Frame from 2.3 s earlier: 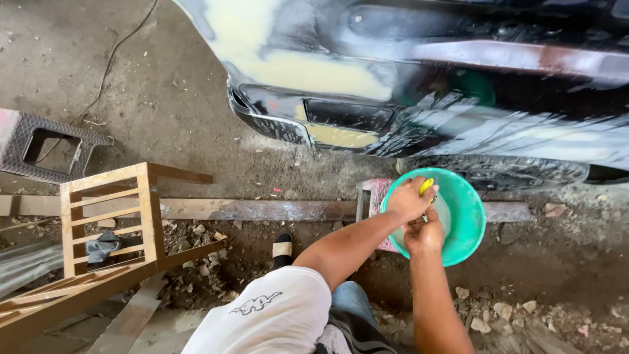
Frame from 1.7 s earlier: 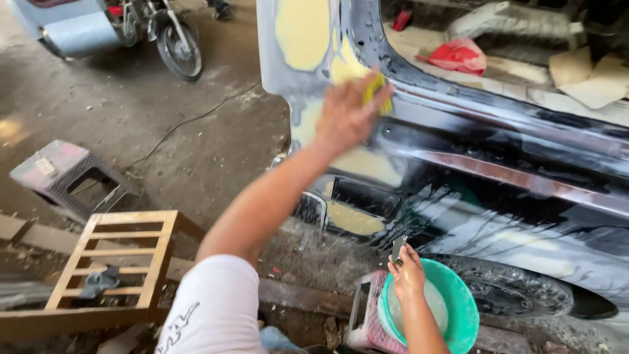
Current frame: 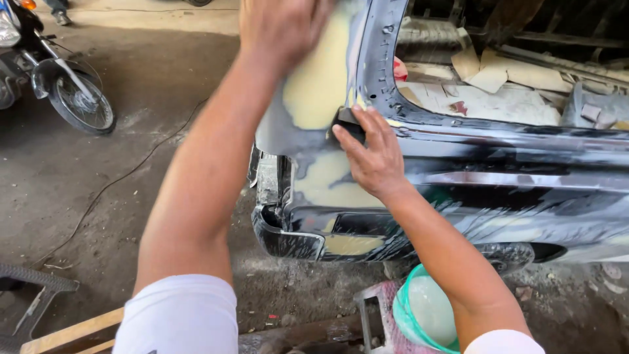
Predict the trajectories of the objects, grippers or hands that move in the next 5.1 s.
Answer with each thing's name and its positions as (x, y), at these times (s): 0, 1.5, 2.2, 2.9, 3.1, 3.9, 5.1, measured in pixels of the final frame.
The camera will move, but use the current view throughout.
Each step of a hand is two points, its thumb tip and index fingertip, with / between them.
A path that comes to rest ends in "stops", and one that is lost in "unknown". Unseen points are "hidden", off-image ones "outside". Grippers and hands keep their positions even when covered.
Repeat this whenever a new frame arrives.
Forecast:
yellow and gray rag: hidden outside (272, 20) (357, 52) (360, 53) hidden hidden
sanding block wrapped in dark sandpaper: (348, 120) outside outside outside outside (284, 8) hidden
left hand: (331, 3)/(312, 5) (296, 10)/outside (285, 38)/(264, 5) (346, 94)/(366, 70) (348, 91)/(367, 68) (336, 111)/(357, 93) (344, 115)/(364, 96)
right hand: (349, 147)/(336, 131) outside outside outside outside (298, 10)/outside outside

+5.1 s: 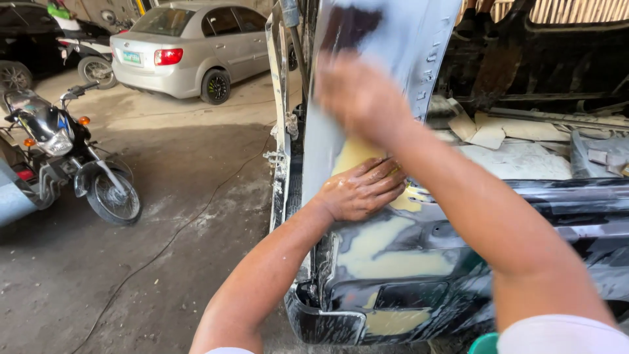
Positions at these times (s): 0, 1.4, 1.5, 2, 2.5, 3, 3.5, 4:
sanding block wrapped in dark sandpaper: hidden (353, 109) (358, 96) (354, 78) (357, 100) (360, 121) (408, 39) (340, 108)
right hand: (333, 105)/(321, 96) (372, 105)/(369, 95) (374, 105)/(370, 96) (364, 95)/(358, 82) (366, 71)/(359, 56) (370, 113)/(366, 106) (386, 72)/(385, 62) (352, 108)/(346, 101)

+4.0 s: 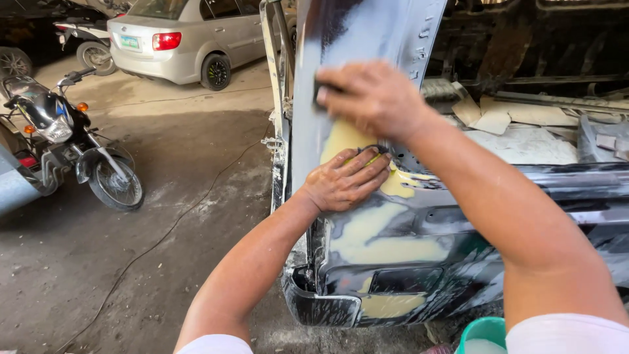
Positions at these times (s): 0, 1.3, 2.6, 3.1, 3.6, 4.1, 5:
yellow and gray rag: (371, 156) (391, 16) (327, 150) (368, 180) (379, 180) (376, 187) (375, 185)
sanding block wrapped in dark sandpaper: (325, 93) (387, 147) (350, 89) (329, 124) (323, 107) (365, 95) (345, 119)
left hand: (370, 185)/(387, 168) (379, 37)/(384, 12) (335, 168)/(335, 146) (351, 204)/(373, 190) (355, 210)/(381, 195) (348, 215)/(377, 202) (349, 214)/(376, 200)
right hand: (338, 92)/(331, 85) (372, 159)/(382, 145) (353, 107)/(348, 95) (345, 133)/(330, 128) (345, 98)/(341, 87) (365, 120)/(358, 110) (354, 134)/(347, 126)

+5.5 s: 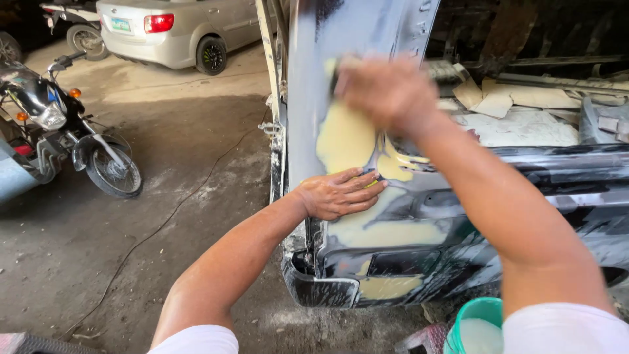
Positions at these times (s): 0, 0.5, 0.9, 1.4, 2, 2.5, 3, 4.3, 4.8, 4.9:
yellow and gray rag: (371, 180) (374, 181) (375, 181) (385, 177) (386, 177) (386, 179) (384, 176) (383, 180) stops
sanding block wrapped in dark sandpaper: (337, 79) (342, 39) (323, 105) (375, 14) (328, 22) (329, 111) (368, 46) (305, 113) (375, 18) (305, 104)
left hand: (346, 208)/(373, 196) (354, 208)/(379, 194) (352, 208)/(378, 196) (368, 206)/(389, 191) stops
right hand: (352, 94)/(342, 88) (354, 57)/(355, 35) (340, 102)/(339, 91) (345, 54)/(350, 41) (334, 77)/(316, 70) (348, 119)/(338, 114) (379, 67)/(372, 61) (315, 129)/(308, 119) (363, 36)/(369, 13) (322, 111)/(314, 103)

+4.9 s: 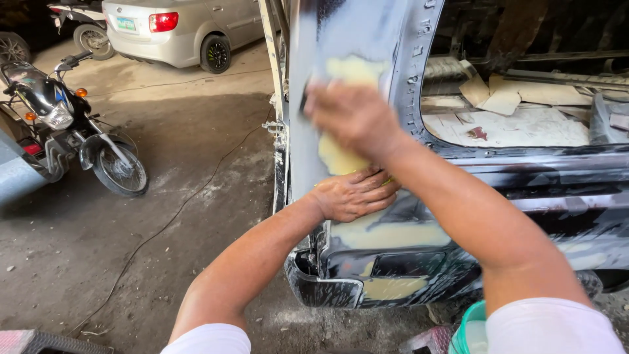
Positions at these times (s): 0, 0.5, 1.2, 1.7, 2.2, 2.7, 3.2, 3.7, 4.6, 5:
sanding block wrapped in dark sandpaper: (309, 102) (349, 22) (376, 70) (344, 112) (351, 79) (334, 64) (306, 100) (326, 19) (330, 139) (371, 54)
right hand: (326, 109)/(317, 101) (357, 46)/(354, 28) (375, 93)/(372, 73) (357, 121)/(348, 120) (366, 100)/(360, 94) (337, 96)/(340, 79) (322, 110)/(312, 105) (338, 30)/(334, 19) (353, 142)/(336, 142) (375, 97)/(366, 92)

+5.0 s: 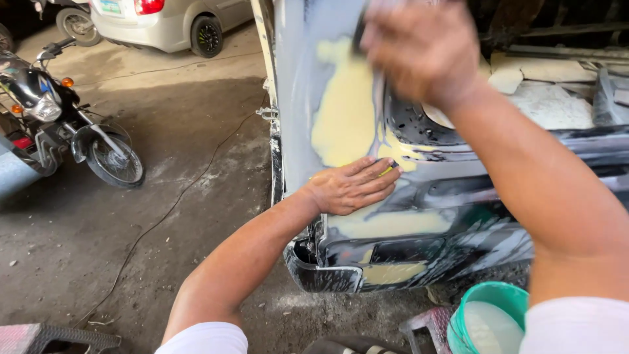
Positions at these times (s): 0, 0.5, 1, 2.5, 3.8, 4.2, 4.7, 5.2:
yellow and gray rag: (387, 168) (386, 172) (384, 172) hidden (357, 258) (388, 272) (452, 313) (478, 347)
sanding block wrapped in dark sandpaper: (362, 33) (352, 76) (319, 96) (384, 149) (377, 238) (422, 258) (484, 317) outside
right hand: (368, 81)/(357, 75) (362, 95)/(357, 87) (341, 104)/(331, 98) (370, 163)/(383, 146) (392, 240)/(388, 231) (443, 262)/(429, 255) (504, 324)/(494, 316) outside

